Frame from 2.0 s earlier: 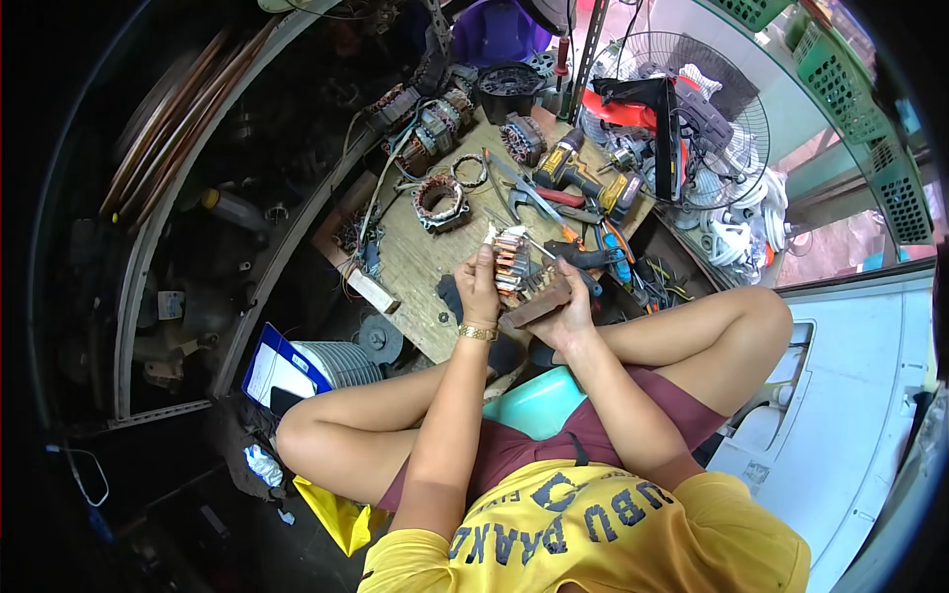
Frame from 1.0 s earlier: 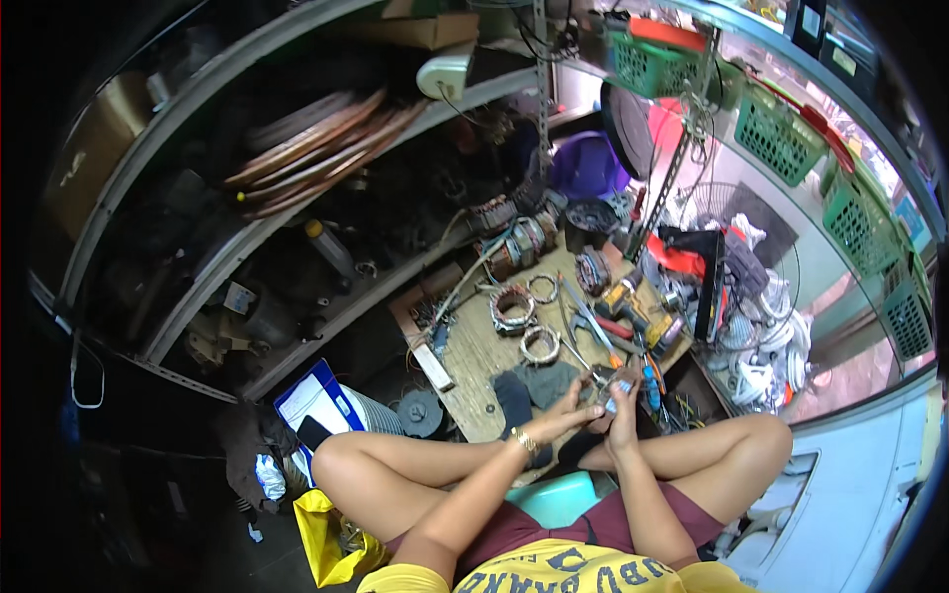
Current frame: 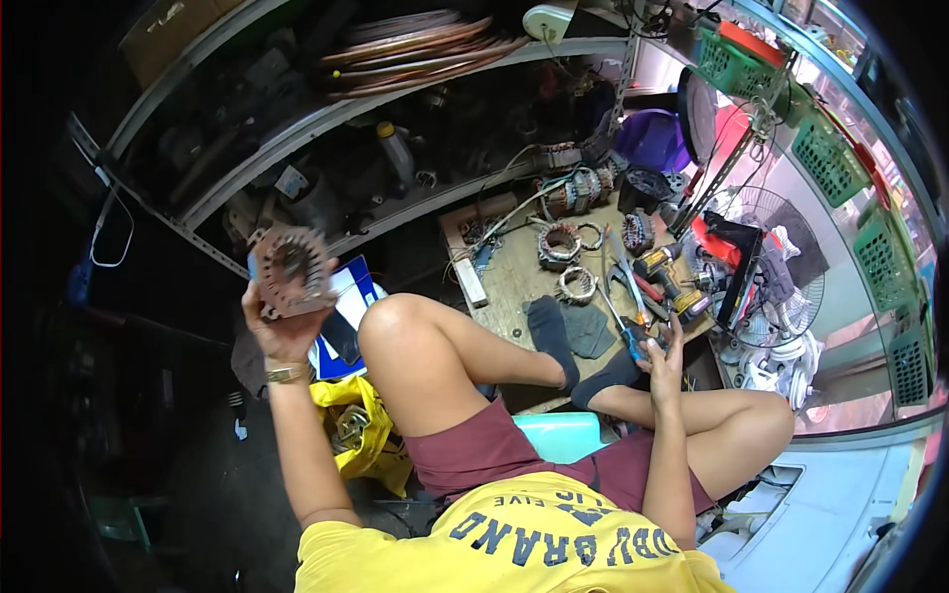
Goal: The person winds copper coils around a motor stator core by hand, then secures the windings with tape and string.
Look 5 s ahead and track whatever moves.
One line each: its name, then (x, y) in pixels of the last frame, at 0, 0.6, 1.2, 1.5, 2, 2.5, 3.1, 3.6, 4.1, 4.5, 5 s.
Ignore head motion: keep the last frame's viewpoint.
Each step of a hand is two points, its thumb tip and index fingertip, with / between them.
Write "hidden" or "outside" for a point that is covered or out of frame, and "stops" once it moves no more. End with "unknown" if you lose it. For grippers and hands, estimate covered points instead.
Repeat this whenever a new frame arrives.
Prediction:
copper winding ring with white insulation: (577, 285) (577, 285) (577, 285) (577, 285) (577, 285) (577, 285) (577, 285) (591, 284) (571, 312) (554, 309) (560, 295)
rusty bare stator core: (291, 271) (347, 428) (352, 430) (359, 429) hidden hidden hidden hidden hidden hidden hidden
grey cloth rag: (587, 329) (587, 329) (587, 329) (587, 329) (587, 329) (587, 329) (587, 329) (621, 294) (631, 282) stops
left hand: (249, 284)/(289, 245) (354, 432)/(338, 420) (364, 434)/(335, 418) (382, 430)/(360, 419) (363, 430)/(358, 429) (369, 410)/(362, 403) (328, 317)/(327, 317) (575, 302)/(585, 286) (555, 310)/(567, 299) (542, 294)/(541, 310) (555, 287)/(561, 290)
right hand: (651, 341)/(674, 316) (632, 338)/(654, 307) (630, 345)/(653, 294) (686, 324)/(685, 263) (710, 289)/(677, 256) (686, 279)/(662, 249) (588, 334)/(589, 307) (625, 315)/(633, 292) (652, 289)/(651, 277) (650, 279)/(653, 271) (660, 285)/(671, 270)

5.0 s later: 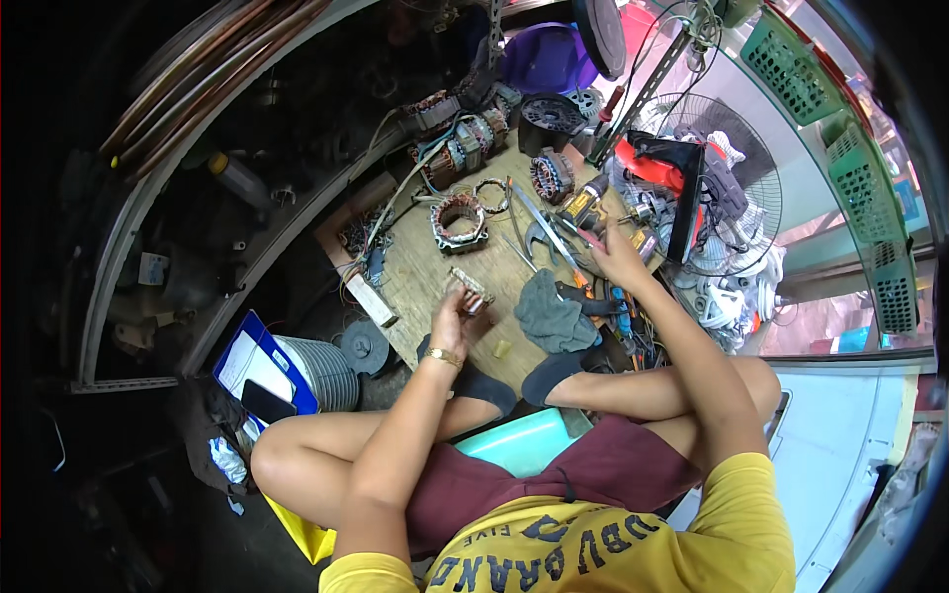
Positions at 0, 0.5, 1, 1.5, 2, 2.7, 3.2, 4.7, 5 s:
copper winding ring with white insulation: (470, 292) (470, 302) (485, 298) (490, 296) stops
red-handled utility knife: (587, 237) (542, 306) (551, 305) (527, 310) (522, 313) (526, 302) stops
left hand: (461, 288)/(469, 287) (456, 303)/(465, 296) (482, 304)/(486, 295) (488, 304)/(491, 296) (492, 305)/(491, 291) (498, 301)/(492, 284) (509, 305)/(502, 286) (506, 309)/(501, 292) (495, 301)/(493, 288)
right hand: (589, 247)/(600, 225) (543, 315)/(535, 295) (537, 327)/(534, 295) (525, 322)/(522, 283) (520, 325)/(515, 289) (526, 313)/(521, 280) stops

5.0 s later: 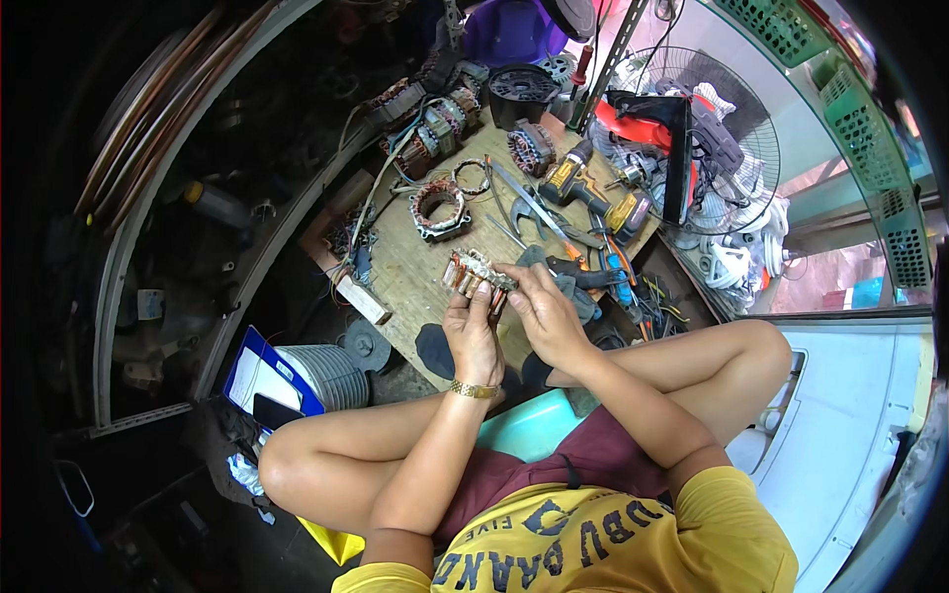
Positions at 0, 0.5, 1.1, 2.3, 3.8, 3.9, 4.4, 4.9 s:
copper winding ring with white insulation: (479, 279) (473, 285) (480, 281) (481, 280) (473, 259) (472, 264) (472, 260) (469, 270)
red-handled utility knife: (509, 283) (507, 291) (515, 278) (530, 276) (514, 282) (513, 284) (513, 280) (501, 280)
left hand: (480, 286)/(477, 272) (487, 290)/(480, 274) (489, 286)/(487, 278) (488, 284)/(485, 270) (495, 288)/(491, 271) (501, 291)/(496, 275) (497, 287)/(493, 272) (495, 287)/(490, 269)

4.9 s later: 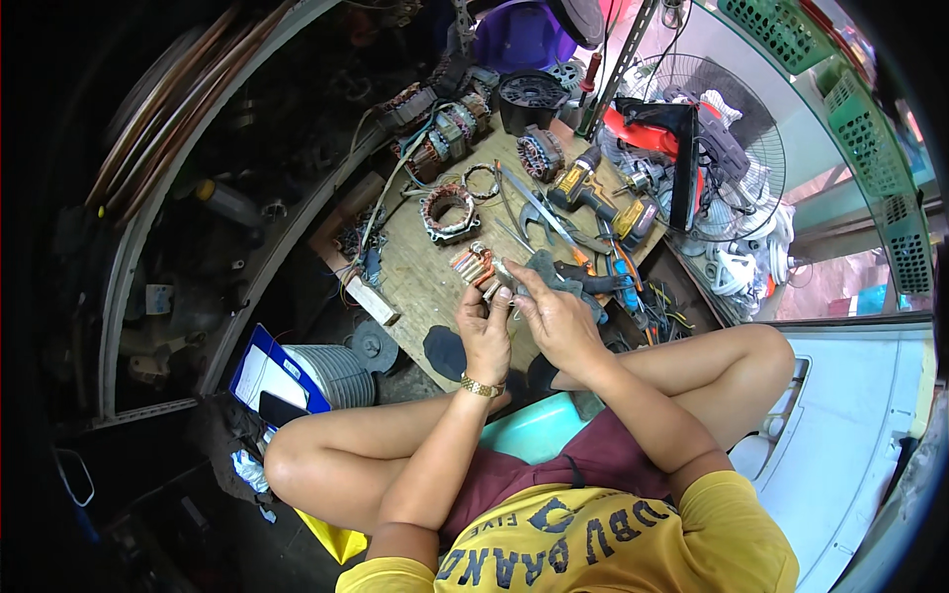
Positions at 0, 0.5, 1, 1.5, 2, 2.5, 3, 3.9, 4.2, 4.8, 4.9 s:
copper winding ring with white insulation: (480, 271) (479, 276) (490, 269) (498, 288) (482, 290) (477, 293) (469, 288) stops
red-handled utility knife: (512, 282) (515, 288) (519, 276) (559, 279) (521, 277) (525, 246) (504, 284) (504, 296) (499, 292) (513, 282) (511, 288)
left hand: (505, 289)/(501, 271) (508, 293)/(503, 277) (504, 294)/(504, 282) (482, 287)/(489, 277) (467, 283)/(474, 280) (481, 298)/(470, 276) (466, 293)/(466, 276) (478, 294)/(469, 276) (482, 295)/(469, 273) (464, 288)/(452, 272) (463, 288)/(454, 272)
right hand: (519, 302)/(510, 262) (520, 305)/(512, 266) (525, 290)/(517, 266) (532, 274)/(523, 270) (499, 280)/(504, 276) (513, 256)/(513, 237) (486, 298)/(493, 284) (499, 308)/(498, 281) (490, 303)/(497, 282) (506, 280)/(502, 260) (505, 292)/(502, 264)

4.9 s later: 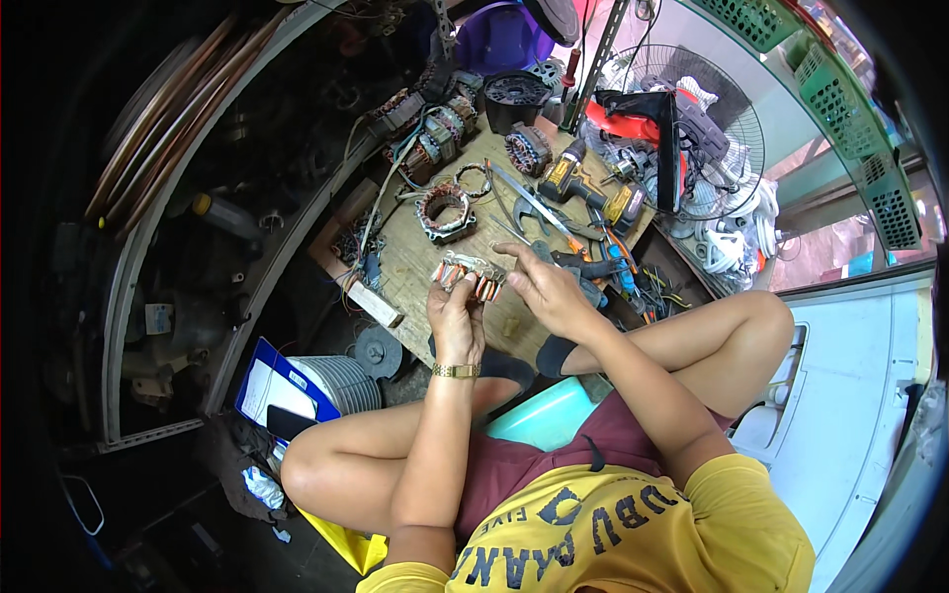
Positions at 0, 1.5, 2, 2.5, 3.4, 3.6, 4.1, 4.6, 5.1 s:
red-handled utility knife: (515, 273) (496, 250) (505, 278) (502, 275) (523, 263) (503, 282) (501, 278) (476, 271) (497, 249)
left hand: (467, 277)/(457, 264) (461, 273)/(459, 265) (463, 273)/(467, 269) (471, 275)/(469, 265) (472, 274)/(472, 265) (467, 277)/(467, 270) (469, 276)/(475, 272) (458, 279)/(456, 274) (450, 284)/(451, 282)
right hand: (509, 276)/(503, 250) (496, 255)/(496, 245) (505, 292)/(498, 262) (500, 288)/(504, 266) (503, 269)/(504, 245) (507, 285)/(502, 252) (498, 290)/(496, 267) (479, 275)/(486, 262) (499, 251)/(497, 262)

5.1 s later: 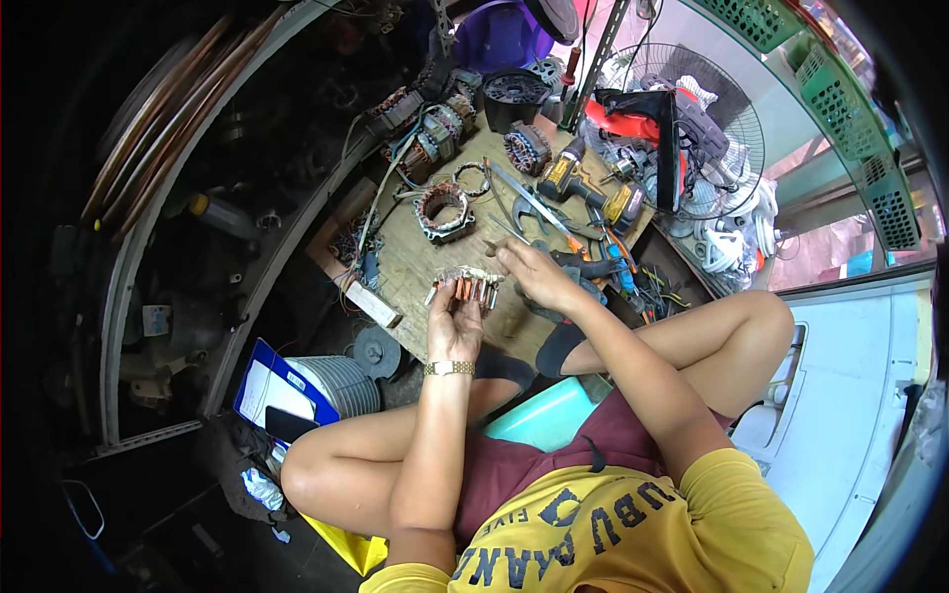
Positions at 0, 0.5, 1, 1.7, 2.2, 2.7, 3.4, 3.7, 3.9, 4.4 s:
copper winding ring with white insulation: (466, 288) (478, 276) (508, 277) (514, 287) (526, 289) (520, 301) (526, 261) (518, 258) (515, 257) (520, 248)
red-handled utility knife: (495, 249) (532, 275) (551, 269) (555, 252) (572, 305) (568, 315) (568, 286) (553, 284) (553, 274) (562, 232)
small copper coil bundle: hidden hidden hidden hidden hidden hidden (460, 269) (451, 263) (436, 275) (446, 269)
small copper coil scrap: hidden hidden hidden hidden hidden hidden hidden (487, 275) (499, 292) (499, 292)
left hand: (447, 285)/(448, 283) (467, 275)/(469, 265) (481, 279)/(470, 291) (471, 254)/(496, 274) (529, 295)/(501, 261) (487, 279)/(494, 267) (429, 258)/(450, 255) (452, 253)/(456, 246) (430, 263)/(420, 253) (211, 264)/(203, 258)
right hand: (496, 252)/(495, 262) (508, 291)/(511, 276) (523, 270)/(525, 272) (528, 236)/(528, 266) (538, 240)/(526, 277) (531, 253)/(523, 289) (529, 222)/(530, 252) (529, 237)/(536, 251) (533, 242)/(552, 224) (553, 236)/(580, 208)

